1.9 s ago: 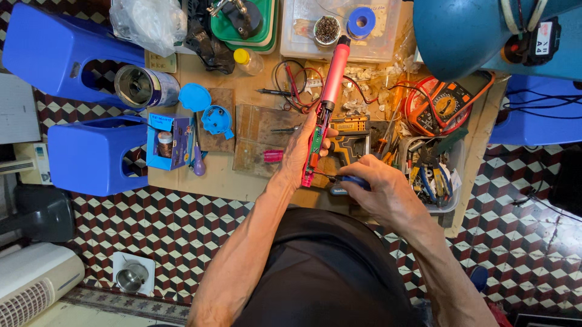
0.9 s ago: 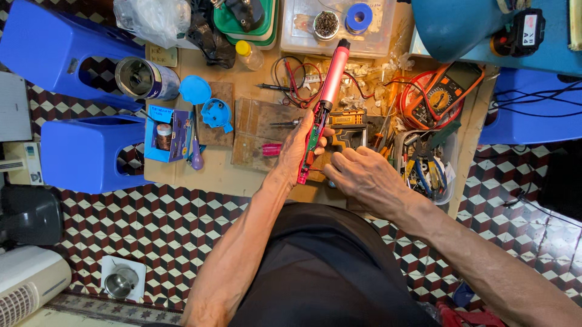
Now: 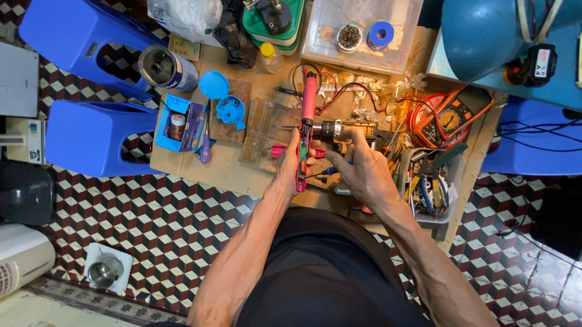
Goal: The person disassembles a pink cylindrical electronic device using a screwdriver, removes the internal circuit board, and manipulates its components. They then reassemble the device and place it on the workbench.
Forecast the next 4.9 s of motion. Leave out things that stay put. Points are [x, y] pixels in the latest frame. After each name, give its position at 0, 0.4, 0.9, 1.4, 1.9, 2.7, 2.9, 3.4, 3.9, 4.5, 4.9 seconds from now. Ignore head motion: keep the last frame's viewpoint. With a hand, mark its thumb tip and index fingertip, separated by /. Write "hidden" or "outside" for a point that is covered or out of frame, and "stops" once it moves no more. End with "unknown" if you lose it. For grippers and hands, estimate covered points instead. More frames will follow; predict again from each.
pink curling iron: [306, 128] [296, 130] [292, 131] [289, 129] [287, 128] [290, 126] [290, 124] [292, 123] [291, 124] [292, 121] [288, 119]
blue-handled screwdriver: [334, 169] [326, 164] [322, 165] [321, 163] [317, 169] [312, 170] hidden hidden hidden hidden hidden
green circuit board: [303, 153] [295, 155] [291, 153] [289, 150] [287, 148] [290, 146] [292, 143] [294, 141] [293, 142] [295, 140] [290, 140]
left hand: [294, 130]/[316, 143] [285, 130]/[304, 140] [281, 128]/[297, 137] [278, 126]/[294, 130] stops
right hand: [329, 156]/[342, 137] [322, 159]/[331, 148] [323, 167]/[323, 152] [314, 163]/[322, 150] [323, 159]/[328, 157] [315, 175]/[320, 167] [314, 171]/[318, 166] [302, 166]/[306, 157] [304, 170]/[298, 160] [302, 166]/[301, 159] [300, 164]/[302, 164]

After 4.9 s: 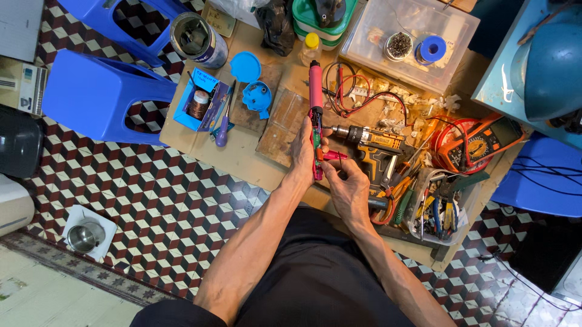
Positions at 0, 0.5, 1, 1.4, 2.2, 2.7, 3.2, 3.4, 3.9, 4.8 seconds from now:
pink curling iron: [316, 117] [313, 126] [291, 170] [298, 140] [333, 120] [348, 129] [375, 119] [382, 122] [381, 125] [377, 131]
blue-handled screwdriver: hidden hidden hidden hidden hidden [395, 176] [404, 173] [410, 185] [413, 182] [398, 177]
green circuit board: [316, 139] [311, 150] hidden hidden [352, 147] [385, 138] [397, 137] [402, 151] [412, 146] [414, 140]
left hand: [305, 119]/[319, 125] [305, 126]/[315, 130] [297, 156]/[299, 156] [293, 133]/[305, 139] [324, 116]/[332, 120] [343, 118]/[351, 134] [367, 112]/[374, 127] [374, 113]/[379, 131] [375, 115]/[380, 132] [371, 122]/[375, 139]
right hand: [325, 166]/[326, 166] [339, 157]/[337, 163] [276, 101]/[278, 106] [312, 107]/[311, 109] [375, 157]/[367, 160] [408, 139]/[398, 145] [429, 142]/[418, 137] [449, 160]/[422, 149] [429, 155]/[423, 153] [420, 143]/[411, 150]

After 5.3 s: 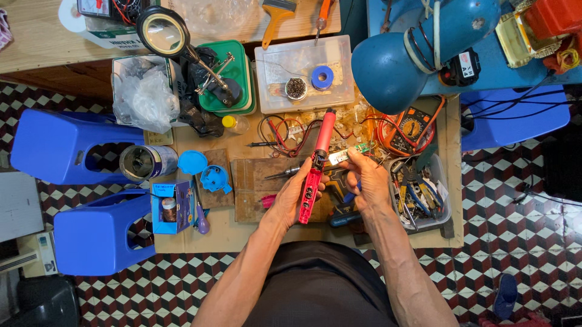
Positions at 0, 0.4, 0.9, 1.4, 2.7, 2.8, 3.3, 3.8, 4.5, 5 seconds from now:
pink curling iron: [317, 163] [317, 163] [315, 161] [314, 163] [310, 168] [310, 168] [308, 172] [310, 173] [313, 171] [319, 164]
green circuit board: [349, 153] [347, 151] [343, 152] [342, 155] [336, 159] [337, 158] [335, 162] [336, 163] [339, 160] [345, 158]
left hand: [306, 160]/[322, 167] [304, 159]/[322, 168] [303, 160]/[320, 167] [301, 160]/[318, 168] [298, 163]/[314, 172] [298, 163]/[313, 172] [298, 167]/[314, 175] [299, 168]/[315, 177] [300, 167]/[316, 177] [308, 164]/[321, 172]
right hand: [354, 151]/[350, 160] [352, 148]/[348, 156] [350, 150]/[345, 159] [350, 152]/[343, 162] [352, 157]/[346, 168] [350, 158]/[345, 168] [343, 164]/[341, 169] [346, 164]/[344, 169] [349, 160]/[348, 167] [353, 156]/[343, 151]

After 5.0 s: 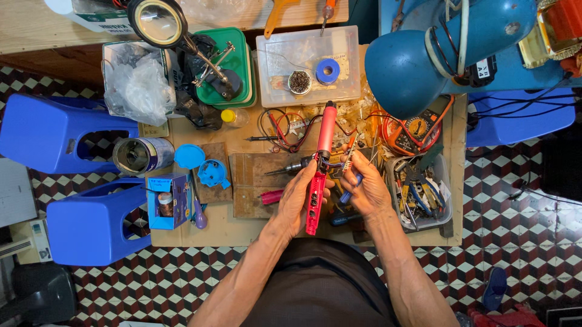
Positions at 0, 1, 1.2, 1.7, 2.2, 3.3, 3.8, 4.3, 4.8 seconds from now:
pink curling iron: [322, 163] [316, 166] [316, 168] [316, 177] [316, 181] [316, 182] [312, 178] stops
blue-handled screwdriver: [354, 185] [356, 187] [356, 191] [354, 198] [351, 202] [344, 211] [351, 200] stops
green circuit board: [348, 156] [346, 159] [346, 160] [344, 166] [340, 168] [339, 169] [345, 168] [347, 166] [342, 170]
left hand: [310, 164]/[323, 171] [305, 164]/[319, 170] [305, 166]/[320, 173] [303, 174]/[321, 181] [303, 178]/[320, 184] [303, 177]/[320, 184] [300, 175]/[317, 182] [299, 177]/[316, 185] [295, 178]/[313, 186]
right hand: [357, 155]/[346, 149] [358, 160]/[349, 156] [354, 159]/[353, 161] [349, 165]/[349, 168] [346, 167]/[347, 170] [342, 166]/[342, 173] [352, 167]/[351, 175] [355, 166]/[356, 174] [352, 169]/[350, 174]

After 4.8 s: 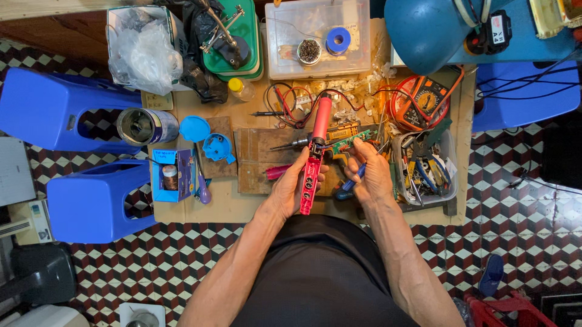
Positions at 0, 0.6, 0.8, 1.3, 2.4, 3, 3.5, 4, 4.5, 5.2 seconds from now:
pink curling iron: [316, 152] [316, 149] [316, 149] [315, 148] [306, 146] [303, 154] [277, 163] [261, 161] [267, 163] [285, 150]
blue-handled screwdriver: [358, 174] [358, 179] [358, 179] [357, 181] [365, 210] [333, 177] [419, 180] [422, 178] [419, 176] hidden
green circuit board: [350, 143] [350, 146] [350, 147] [349, 149] [329, 163] [320, 174] [301, 176] [288, 171] [294, 174] [313, 162]
left hand: [303, 150]/[320, 159] [302, 149]/[319, 160] [301, 149]/[318, 161] [300, 148]/[317, 160] [294, 143]/[305, 157] [289, 151]/[303, 166] [264, 162]/[281, 168] [248, 162]/[263, 163] [256, 162]/[270, 166] [274, 149]/[290, 160]
right hand: [360, 141]/[358, 147] [361, 147]/[355, 151] [359, 148]/[354, 153] [357, 150]/[353, 153] [359, 198]/[355, 178] [325, 180]/[330, 168] [416, 187]/[420, 179] [421, 182]/[428, 175] [410, 181]/[410, 182] [404, 137]/[388, 147]

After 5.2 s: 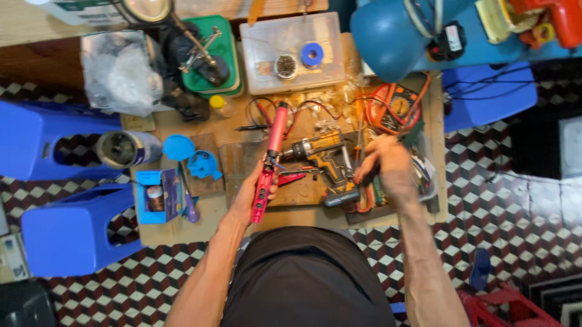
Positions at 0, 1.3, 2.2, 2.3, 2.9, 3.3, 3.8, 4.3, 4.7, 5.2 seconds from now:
pink curling iron: [270, 162] [293, 140] [296, 142] [297, 143] [297, 147] [286, 146] [281, 150] [272, 170] [254, 169] [250, 164]
green circuit board: [298, 172] [316, 161] [316, 163] [317, 163] hidden hidden hidden [291, 191] [271, 184] [266, 187]
metal tweezers: [358, 151] [312, 157] [313, 158] [314, 158] [314, 167] [297, 168] [295, 168] [346, 158] [323, 165] [319, 164]
left hand: [259, 161]/[276, 172] [281, 137]/[293, 147] [283, 140]/[296, 143] [283, 141]/[296, 144] [285, 147]/[294, 142] [274, 149]/[283, 142] [274, 151]/[280, 146] [262, 168]/[274, 172] [247, 160]/[244, 155] [152, 152]/[90, 144]
right hand: [381, 141]/[368, 152] [323, 163]/[319, 161] [326, 164]/[322, 161] [326, 164]/[322, 161] [327, 165]/[316, 174] [307, 174]/[303, 187] [303, 172]/[304, 165] [344, 174]/[342, 165] [321, 178]/[318, 173] [317, 177]/[314, 174]

